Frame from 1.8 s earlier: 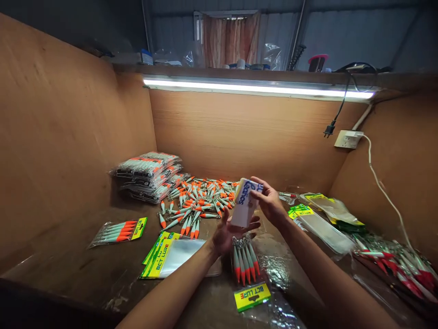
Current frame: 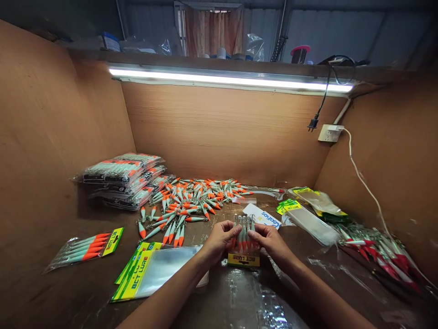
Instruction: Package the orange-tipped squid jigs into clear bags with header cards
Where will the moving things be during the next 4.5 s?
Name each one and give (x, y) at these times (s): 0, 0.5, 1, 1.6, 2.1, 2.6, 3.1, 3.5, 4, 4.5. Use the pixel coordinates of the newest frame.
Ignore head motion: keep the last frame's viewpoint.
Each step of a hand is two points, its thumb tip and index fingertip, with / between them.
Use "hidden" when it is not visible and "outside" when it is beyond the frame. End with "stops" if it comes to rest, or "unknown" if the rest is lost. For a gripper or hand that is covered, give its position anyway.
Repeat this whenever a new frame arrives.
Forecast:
clear bag of squid jigs with yellow header: (244, 240) (242, 245) (242, 245) (245, 253) (243, 254) (245, 257) (246, 267) (246, 264) (244, 267) (252, 283)
left hand: (241, 227)/(240, 230) (250, 242)/(247, 239) (251, 243)/(245, 240) (256, 247)/(251, 248) (255, 250)/(249, 253) (254, 248)/(254, 249) (245, 229)/(247, 237) (244, 228)/(246, 236) (243, 226)/(246, 229) (248, 236)/(254, 239)
right hand: (249, 232)/(247, 238) (249, 238)/(253, 240) (258, 221)/(254, 217) (259, 225)/(260, 230) (258, 229)/(259, 233) (258, 226)/(260, 233) (254, 231)/(258, 238) (254, 228)/(259, 237) (254, 228)/(255, 237) (252, 232)/(246, 219)

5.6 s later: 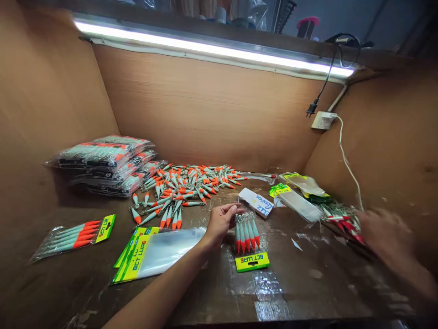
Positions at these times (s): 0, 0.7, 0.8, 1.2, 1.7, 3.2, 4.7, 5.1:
clear bag of squid jigs with yellow header: (248, 239) (250, 254) (250, 252) (251, 242) (252, 242) (245, 264) (241, 261) (187, 245)
left hand: (240, 206)/(241, 205) (248, 216)/(242, 229) (248, 216)/(242, 229) (250, 227)/(243, 231) (252, 221)/(250, 224) (247, 258)/(245, 237) (227, 237)/(222, 232) unknown
right hand: (355, 214)/(348, 218) (257, 221)/(254, 227) (257, 222)/(253, 226) (262, 217)/(258, 217) (262, 216)/(258, 217) (254, 233)/(248, 235) (273, 236)/(272, 214) (262, 217)/(263, 197)

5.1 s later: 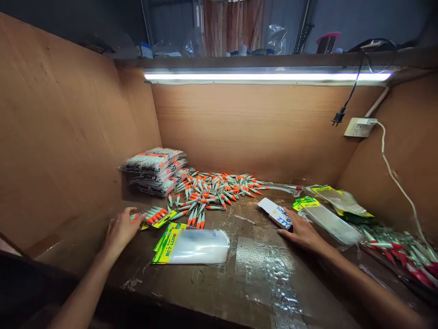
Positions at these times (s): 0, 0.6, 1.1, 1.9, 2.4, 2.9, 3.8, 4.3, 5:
clear bag of squid jigs with yellow header: (210, 242) (157, 216) stops
white folded card with blue lettering: (275, 213) (227, 196) (245, 222) (243, 223) (246, 226) (244, 223) (243, 226) (246, 229) (246, 226)
orange-tipped squid jig: hidden hidden (260, 188) (252, 230) (254, 236) stops
orange-tipped squid jig: hidden hidden hidden hidden (251, 187) (254, 223) (255, 234) stops
orange-tipped squid jig: hidden hidden hidden hidden hidden hidden (231, 194) (242, 189) (255, 223)
right hand: (283, 228)/(286, 207) (258, 202)/(255, 194) (259, 186)/(262, 188) (252, 227)/(251, 228) (249, 188)/(250, 191) (255, 225)/(254, 225) (231, 197)/(232, 198) (239, 190)/(242, 193) (252, 222)/(253, 222)

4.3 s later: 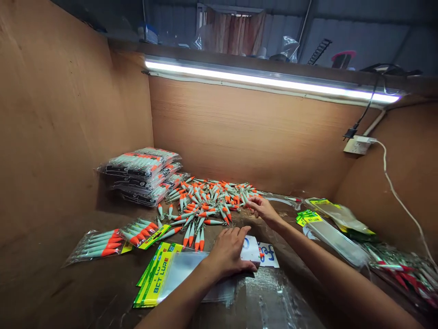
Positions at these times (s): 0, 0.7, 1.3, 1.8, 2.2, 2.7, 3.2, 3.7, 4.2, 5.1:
white folded card with blue lettering: (258, 252) (258, 248) (259, 252) (259, 253) (259, 253) (259, 252) (259, 248) (260, 248) (261, 251) (266, 248)
orange-tipped squid jig: (246, 200) (262, 241) (263, 251) (263, 251) (263, 251) (263, 251) (263, 251) (263, 251) (263, 251) (266, 249)
orange-tipped squid jig: hidden hidden hidden (238, 187) (264, 192) (273, 221) (281, 236) (267, 243) (267, 248) (271, 243)
orange-tipped squid jig: hidden hidden hidden hidden hidden hidden (295, 225) (295, 225) (288, 229) (276, 236)
left hand: (258, 273)/(251, 229) (259, 272)/(254, 225) (262, 277)/(254, 228) (262, 279)/(254, 228) (262, 282)/(255, 230) (253, 278)/(254, 230) (249, 269)/(254, 225) (254, 272)/(255, 223) (253, 274)/(255, 228) (258, 270)/(256, 224)
right hand: (247, 202)/(247, 205) (261, 241)/(261, 240) (247, 208)/(247, 211) (237, 184)/(236, 185) (270, 190)/(266, 192) (277, 215)/(276, 218) (290, 240)/(287, 238) (264, 241)/(263, 242) (290, 225)/(277, 220) (285, 239)/(283, 238)

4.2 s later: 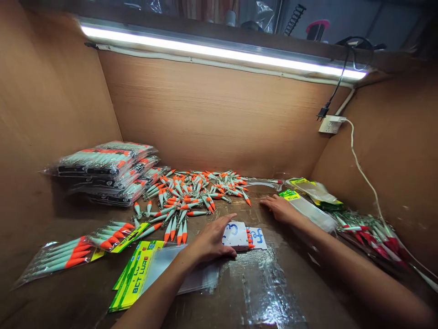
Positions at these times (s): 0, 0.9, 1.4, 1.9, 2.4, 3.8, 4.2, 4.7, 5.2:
white folded card with blue lettering: (243, 236) (248, 232) (251, 240) (252, 241) (250, 239) (266, 235) (269, 225) (259, 236) (265, 241)
clear bag with yellow header: hidden hidden hidden hidden hidden (182, 250) (206, 243) (207, 250) (209, 242)
orange-tipped squid jig: (250, 246) (252, 242) (256, 252) (257, 252) (256, 249) hidden hidden (255, 248) (261, 253)
orange-tipped squid jig: (249, 241) (250, 237) (254, 247) (256, 246) (254, 243) hidden hidden (254, 241) (259, 245)
orange-tipped squid jig: (248, 237) (249, 232) (254, 241) (255, 241) (253, 238) hidden hidden (254, 235) (259, 239)
orange-tipped squid jig: (248, 232) (252, 227) (258, 236) (259, 238) (257, 234) hidden hidden (256, 230) (261, 233)
orange-tipped squid jig: (268, 211) (257, 220) (256, 229) (257, 233) (255, 229) hidden hidden (254, 225) (259, 229)
left hand: (235, 258)/(237, 215) (239, 254)/(238, 211) (245, 260)/(248, 230) (246, 259)/(250, 230) (247, 260)/(250, 230) (203, 219)/(200, 223) (221, 212)/(223, 215) (227, 233)/(230, 223) (231, 239)/(233, 224)
right hand: (270, 208)/(259, 204) (265, 222)/(263, 221) (257, 232)/(253, 226) (259, 229)/(252, 221) (260, 230)/(259, 230) (263, 252)/(263, 216) (284, 239)/(270, 209) (286, 250)/(260, 219) (294, 252)/(262, 228)

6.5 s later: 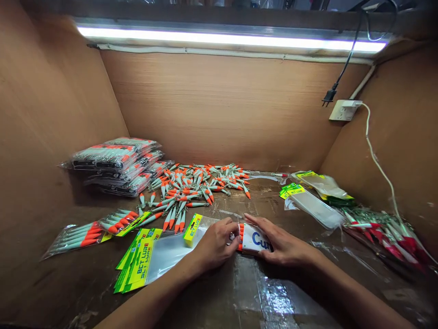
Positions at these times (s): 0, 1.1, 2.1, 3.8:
white folded card with blue lettering: (252, 239) (246, 232) (218, 168) (189, 185)
clear bag with yellow header: (208, 232) (220, 229) (223, 184) (204, 200)
left hand: (238, 238)/(238, 240) (235, 248)/(240, 221) (236, 186)/(232, 173) (222, 194)/(210, 175)
right hand: (267, 253)/(248, 216) (262, 248)/(252, 226) (273, 217)/(288, 187) (265, 222)/(264, 197)

